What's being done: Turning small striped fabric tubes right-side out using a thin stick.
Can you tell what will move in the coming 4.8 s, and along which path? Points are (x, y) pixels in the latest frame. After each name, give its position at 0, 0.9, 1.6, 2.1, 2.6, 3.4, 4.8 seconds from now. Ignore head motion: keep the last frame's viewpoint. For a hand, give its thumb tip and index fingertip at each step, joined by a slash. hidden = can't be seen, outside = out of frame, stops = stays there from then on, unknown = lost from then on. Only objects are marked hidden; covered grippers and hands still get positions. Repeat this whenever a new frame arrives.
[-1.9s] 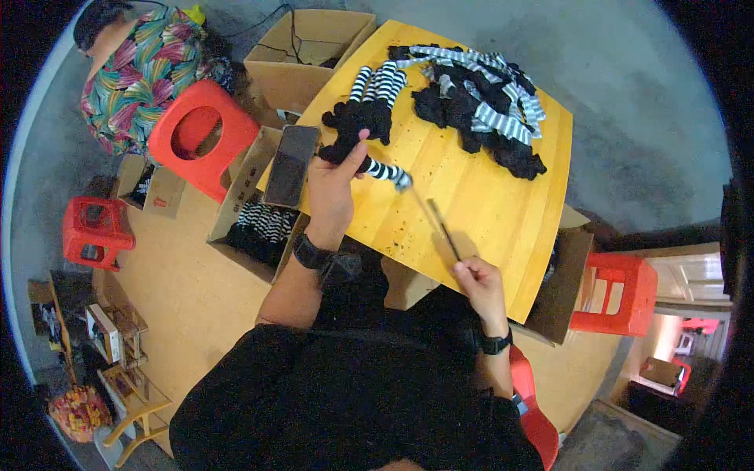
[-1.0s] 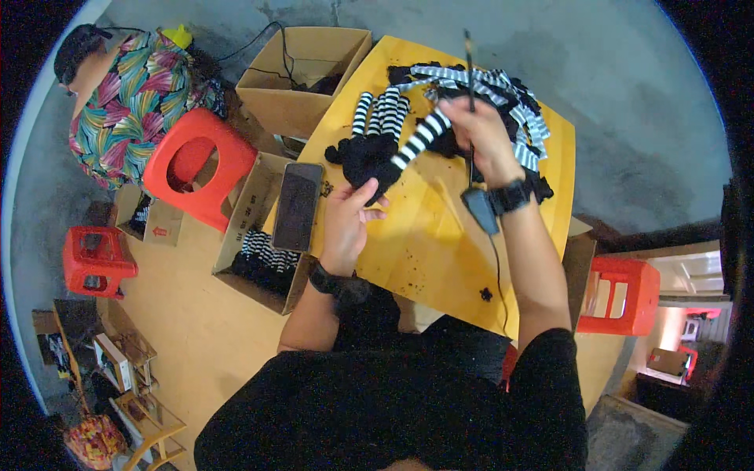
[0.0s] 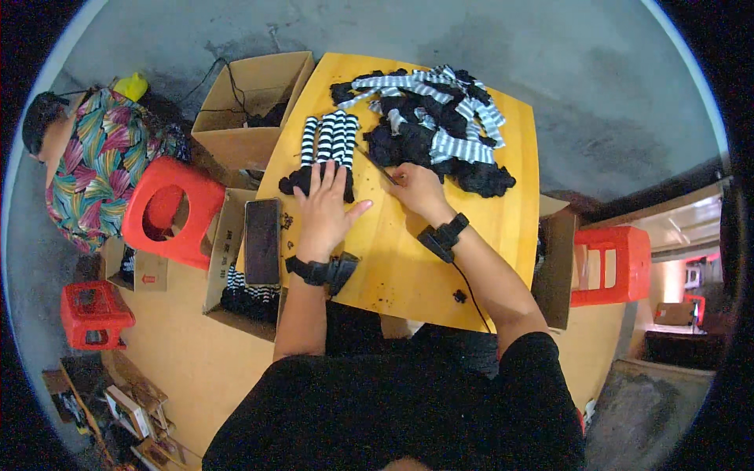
thin dark stick: (379, 168) (398, 188) stops
striped fabric tube with black end: (462, 151) (420, 245) (396, 258) (400, 264) (409, 277) (417, 270) (404, 291)
left hand: (367, 205)/(340, 170) (411, 268)/(407, 256) (402, 293)/(402, 286) (409, 306)/(414, 302) (389, 287)/(389, 284) (398, 282)/(400, 281) (391, 285)/(395, 283)
right hand: (392, 183)/(400, 179) (414, 261)/(419, 245) (406, 310)/(410, 279) (421, 289)/(418, 279) (413, 299)/(406, 292) (419, 293)/(429, 293) (405, 312)/(407, 303)

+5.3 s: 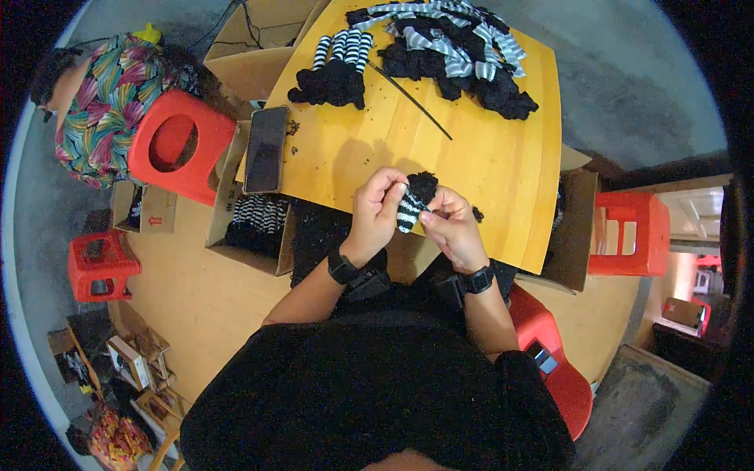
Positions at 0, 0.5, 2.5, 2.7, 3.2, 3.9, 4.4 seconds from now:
thin dark stick: (411, 100) (411, 100) (411, 100) (411, 100) (408, 95) (406, 206) (408, 213)
striped fabric tube with black end: (412, 203) (418, 204) (385, 171) (346, 165) (333, 148) (354, 158) (365, 148)
left hand: (404, 184)/(405, 185) (410, 182)/(413, 186) (385, 161)/(383, 145) (342, 133)/(347, 135) (317, 121)/(335, 121) (342, 117)/(358, 106) (376, 136)/(394, 114)
right hand: (423, 214)/(434, 212) (431, 201)/(440, 201) (396, 207)/(400, 200) (402, 156)/(402, 146) (444, 120)/(447, 114) (438, 250)/(425, 249) (428, 247)/(415, 244)

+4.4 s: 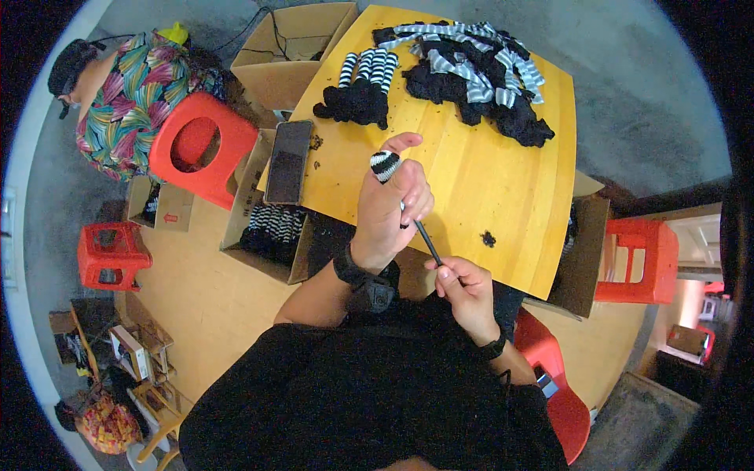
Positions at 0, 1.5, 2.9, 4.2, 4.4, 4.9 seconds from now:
thin dark stick: (424, 235) (430, 254) (436, 251) (438, 243) hidden hidden
striped fabric tube with black end: (389, 172) (393, 198) (398, 200) (395, 186) (406, 190) (426, 187)
left hand: (400, 162)/(418, 141) (400, 206)/(413, 203) (384, 165)/(406, 168) (395, 158)/(411, 161) (413, 173)/(428, 181) (446, 207)/(461, 214)
right hand: (441, 269)/(428, 266) (437, 271)/(431, 268) (442, 261)/(432, 264) (443, 256)/(434, 259) (446, 254)/(434, 258) (446, 237)/(437, 227)

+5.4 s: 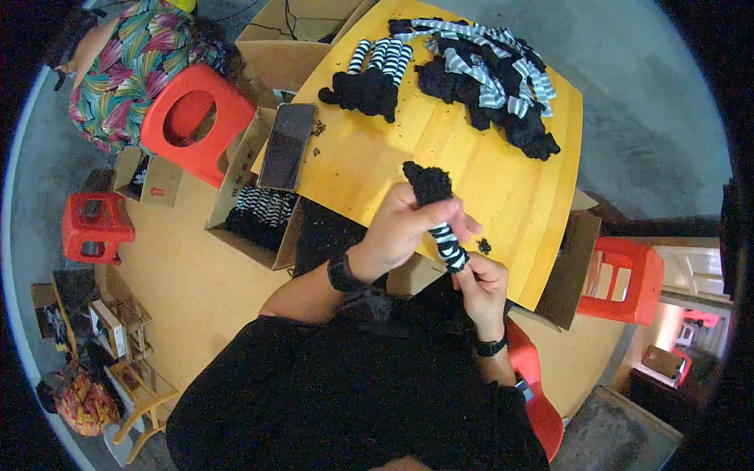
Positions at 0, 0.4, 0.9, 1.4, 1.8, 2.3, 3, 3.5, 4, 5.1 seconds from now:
striped fabric tube with black end: (438, 218) (431, 204) (427, 207) (423, 216) (432, 204) (445, 195) (435, 212) (456, 198) (454, 195) (430, 204)
left hand: (452, 203)/(456, 221) (424, 181)/(434, 176) (436, 194)/(442, 197) (401, 162)/(412, 155) (405, 170)/(409, 148) (419, 175)/(416, 184) (407, 179)/(407, 176) (442, 211)/(430, 213) (437, 208)/(430, 206) (427, 192)/(401, 211)
right hand: (456, 263)/(450, 265) (449, 252)/(446, 268) (435, 254)/(422, 262) (447, 261)/(436, 268) (454, 262)/(445, 269) (455, 253)/(449, 260) (473, 263)/(470, 265) (462, 254)/(446, 264) (457, 245)/(445, 250) (449, 250)/(447, 245)

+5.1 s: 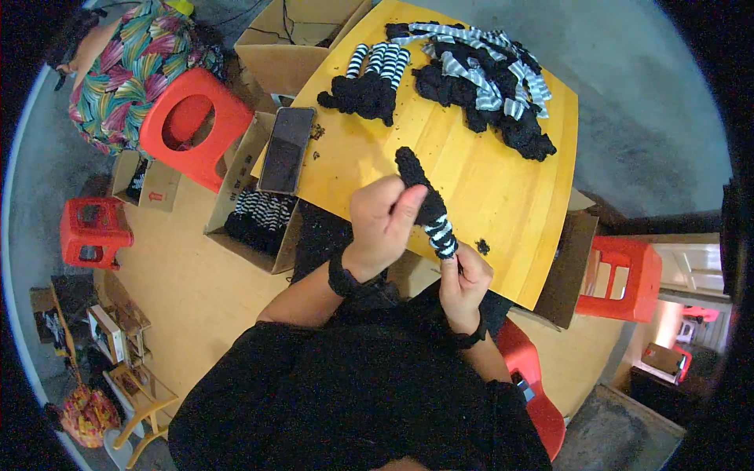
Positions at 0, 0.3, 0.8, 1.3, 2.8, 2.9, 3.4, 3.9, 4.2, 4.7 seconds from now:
thin dark stick: hidden hidden hidden hidden (474, 222) (527, 211) (499, 114) outside (360, 26) (402, 23)
striped fabric tube with black end: (429, 205) (430, 206) (450, 193) (435, 197) (391, 170) (415, 155) (434, 182) (389, 77) (376, 91) (382, 79)
left hand: (426, 193)/(401, 212) (428, 197)/(406, 216) (431, 196)/(429, 179) (444, 209)/(446, 196) (381, 154)/(384, 146) (386, 159)/(385, 145) (403, 192)/(401, 186) (365, 97)/(370, 102) (346, 93)/(333, 86) (392, 132)/(379, 90)
right hand: (448, 250)/(446, 246) (449, 251)/(443, 253) (458, 247)/(452, 250) (452, 250)/(447, 254) (491, 248)/(489, 250) (515, 239)/(508, 236) (476, 152)/(475, 155) (407, 33)/(418, 40) (373, 53)/(383, 45) (399, 48)/(418, 41)

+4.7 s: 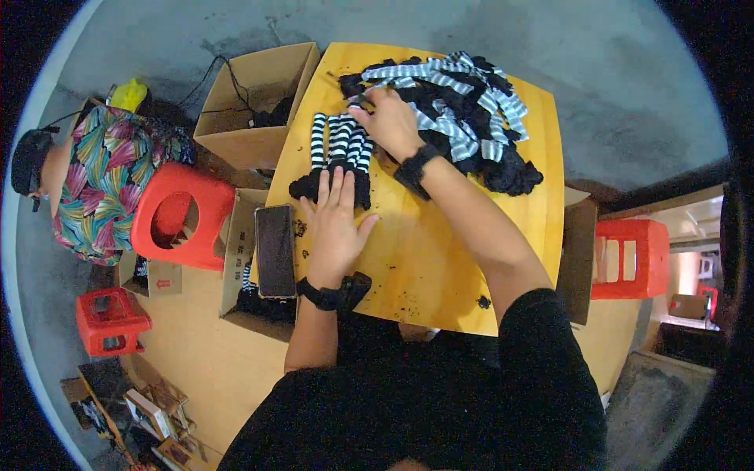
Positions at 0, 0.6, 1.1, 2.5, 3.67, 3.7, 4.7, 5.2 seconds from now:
thin dark stick: (351, 89) (429, 208) stops
striped fabric tube with black end: hidden (456, 141) (486, 181) (467, 272) (460, 277) (460, 277) (446, 282) (451, 316)
left hand: (371, 214)/(347, 174) (385, 259)/(382, 242) (414, 267)/(415, 253) (451, 304)/(454, 285) (454, 299)/(455, 296) (452, 296)/(452, 294) (453, 298)/(457, 296) (440, 286)/(444, 289)
right hand: (357, 112)/(374, 97) (459, 171)/(468, 156) (505, 174)/(509, 162) (459, 297)/(460, 292) (469, 291)/(475, 284) (470, 291)/(477, 284) (464, 296)/(472, 267) (468, 320)/(448, 295)

